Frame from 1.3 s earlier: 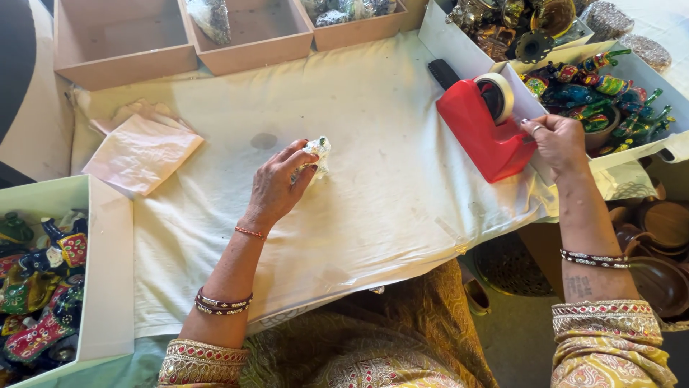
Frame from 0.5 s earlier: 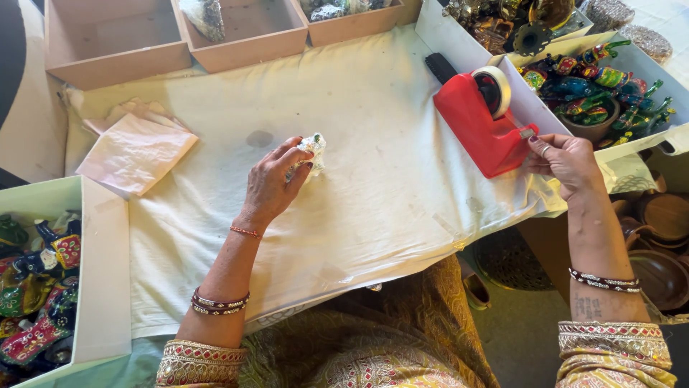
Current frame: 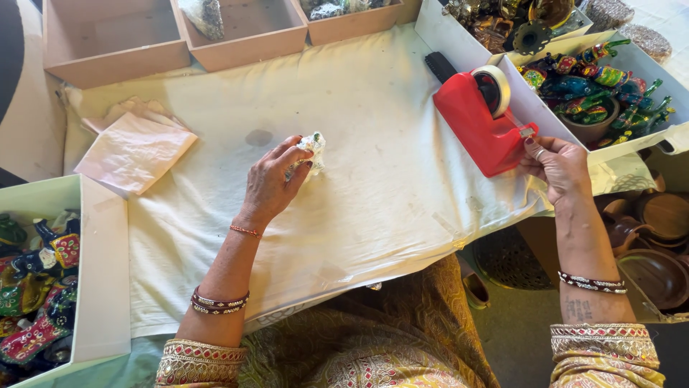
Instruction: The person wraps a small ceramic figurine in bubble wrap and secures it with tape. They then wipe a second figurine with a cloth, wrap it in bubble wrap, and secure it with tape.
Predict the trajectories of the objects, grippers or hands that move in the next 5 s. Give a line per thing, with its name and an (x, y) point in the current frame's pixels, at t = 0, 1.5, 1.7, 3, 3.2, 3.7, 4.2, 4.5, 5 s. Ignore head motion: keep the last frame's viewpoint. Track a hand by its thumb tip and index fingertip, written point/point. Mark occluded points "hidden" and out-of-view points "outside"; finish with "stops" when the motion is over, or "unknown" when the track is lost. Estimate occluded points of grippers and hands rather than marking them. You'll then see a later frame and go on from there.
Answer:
bubble-wrapped green figurine: (310, 151) (307, 150) (308, 150) (292, 153) (266, 147) (280, 135) (292, 135) (290, 140) (291, 133)
strip of clear tape: (527, 137) (316, 153) (317, 152) hidden hidden hidden hidden hidden hidden
left hand: (308, 164)/(307, 157) (306, 165)/(304, 153) (308, 166)/(304, 154) (288, 156)/(281, 135) (262, 143)/(250, 128) (277, 140)/(249, 116) (261, 135)/(266, 125) (265, 135)/(271, 132) (297, 153)/(282, 127)
right hand: (529, 140)/(527, 144) (318, 148)/(318, 157) (320, 149)/(318, 157) (310, 155)/(316, 169) (309, 142)/(314, 146) (285, 171)/(297, 129) (319, 127)/(295, 135) (312, 128)/(301, 134) (304, 141)/(308, 128)

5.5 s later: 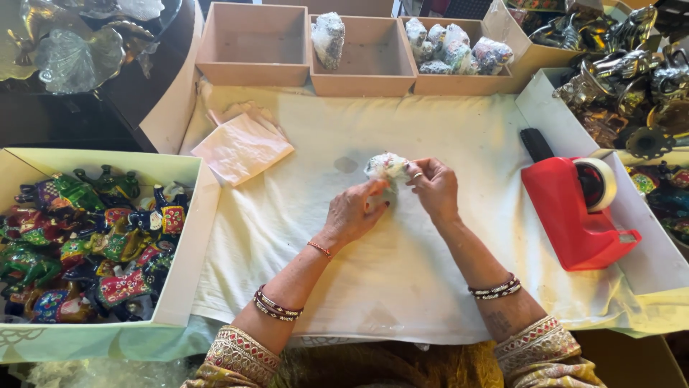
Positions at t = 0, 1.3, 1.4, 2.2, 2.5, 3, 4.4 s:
bubble-wrapped green figurine: (389, 169) (427, 54) stops
pale pink cloth: (242, 147) (242, 147) (242, 147) (242, 147) (242, 153) (342, 161) (388, 204)
left hand: (385, 207)/(385, 185) (388, 221)/(392, 210) (387, 219)/(393, 209) (369, 192)/(368, 187) (303, 172)/(296, 160) (352, 186)/(361, 173) (377, 189)/(377, 176)
right hand: (410, 164)/(410, 168) (424, 64)/(434, 64) (428, 74)/(437, 68) (438, 168)/(446, 153) (439, 170)/(445, 157) (426, 168)/(431, 156) (386, 210)/(384, 179)

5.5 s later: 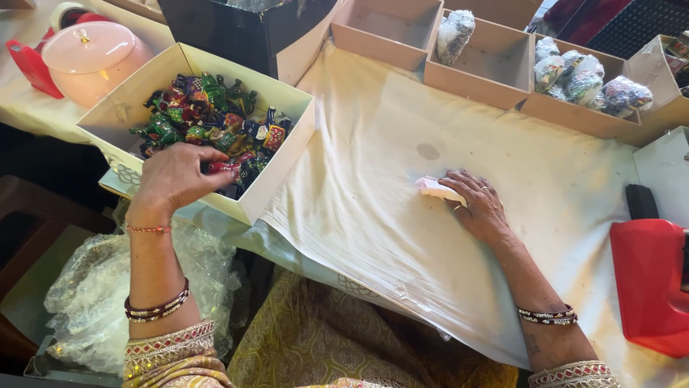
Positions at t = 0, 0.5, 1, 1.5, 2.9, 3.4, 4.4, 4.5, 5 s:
pale pink cloth: (438, 190) (440, 190) (444, 191) (519, 166) (452, 168) (457, 163) (469, 158) (477, 155) (449, 169)
black and red elephant figurine: (223, 170) (223, 154) (428, 149) (451, 168) (456, 205) (456, 203) (457, 178) (465, 175) (454, 188)
left hand: (230, 178)/(221, 161) (233, 167)/(222, 146) (431, 157)/(423, 136) (448, 185)/(438, 132) (462, 224)/(453, 200) (458, 226)/(462, 194) (455, 183)/(450, 175) (457, 184)/(459, 168) (448, 173)/(459, 175)
right hand: (457, 206)/(443, 180) (457, 206)/(445, 181) (460, 206)/(447, 182) (528, 173)/(532, 154) (458, 182)/(455, 172) (472, 177)/(476, 177) (484, 178)/(476, 158) (492, 176)/(485, 157) (471, 191)/(459, 168)

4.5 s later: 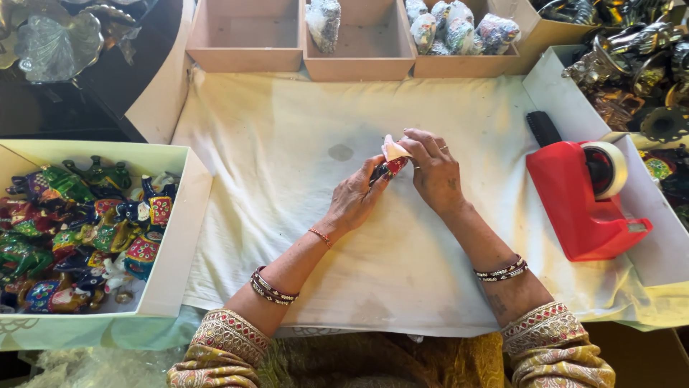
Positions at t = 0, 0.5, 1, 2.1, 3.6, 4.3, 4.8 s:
pale pink cloth: (394, 149) (373, 171) (379, 169) (391, 157) (425, 171) (414, 159) (410, 160)
black and red elephant figurine: (391, 167) (386, 181) (396, 176) (368, 152) (396, 181) (386, 171) (385, 186)
left hand: (387, 177)/(383, 158) (375, 167)/(386, 163) (377, 166)/(379, 159) (355, 155)/(360, 147) (392, 193)/(389, 171) (389, 178)/(385, 157) (365, 191)/(389, 178)
right hand: (416, 157)/(403, 142) (402, 178)/(383, 162) (411, 176)/(390, 154) (416, 171)/(396, 150) (429, 147)/(411, 160) (421, 159)/(417, 152) (419, 165)/(414, 155)

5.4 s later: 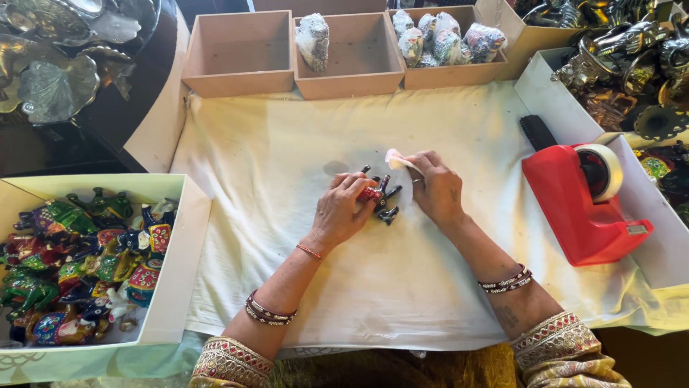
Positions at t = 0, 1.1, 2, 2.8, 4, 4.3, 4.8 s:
pale pink cloth: (399, 163) (390, 171) (404, 155) (397, 156) (378, 164) (389, 152) (392, 171)
left hand: (370, 203)/(373, 182) (362, 195)/(355, 177) (356, 210)/(354, 195) (378, 201)/(372, 186) (379, 208)/(359, 157) (374, 197)/(362, 169) (360, 184)/(366, 177)
right hand: (410, 172)/(403, 161) (398, 182)/(396, 170) (410, 164)/(415, 158) (409, 168)/(412, 170) (390, 172)/(394, 169) (401, 167)/(399, 161) (401, 190)/(393, 164)

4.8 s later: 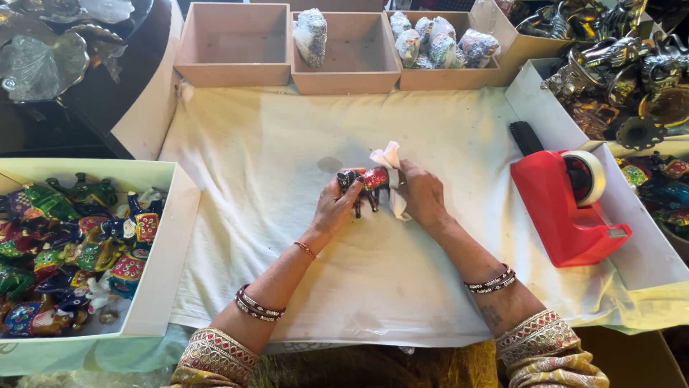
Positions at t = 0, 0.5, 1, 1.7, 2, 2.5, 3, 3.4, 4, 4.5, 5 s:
pale pink cloth: (392, 168) (371, 174) (396, 158) (403, 162) (379, 184) (367, 182) (392, 168) (379, 172) (372, 176) (394, 158) (393, 164)
black and red elephant figurine: (371, 181) (369, 201) (384, 193) (367, 177) (341, 161) (354, 197) (369, 180) (381, 204) (368, 192) (379, 179) (379, 179)
left hand: (361, 180)/(366, 174) (381, 211)/(355, 150) (381, 208)/(365, 156) (373, 193)/(367, 164) (329, 160)/(333, 153) (349, 171)/(362, 182) (373, 189)/(365, 161) (376, 215)/(377, 159) (381, 199)/(374, 178) (374, 189)/(373, 171) (377, 195)/(374, 168)
right hand: (400, 188)/(394, 162) (379, 185)/(381, 178) (408, 169)/(408, 168) (405, 168)/(410, 148) (393, 195)/(381, 177) (376, 197)/(371, 174) (413, 181)/(402, 156) (391, 182)/(390, 173) (398, 181)/(383, 164) (409, 171)/(398, 154) (404, 173)/(396, 157)

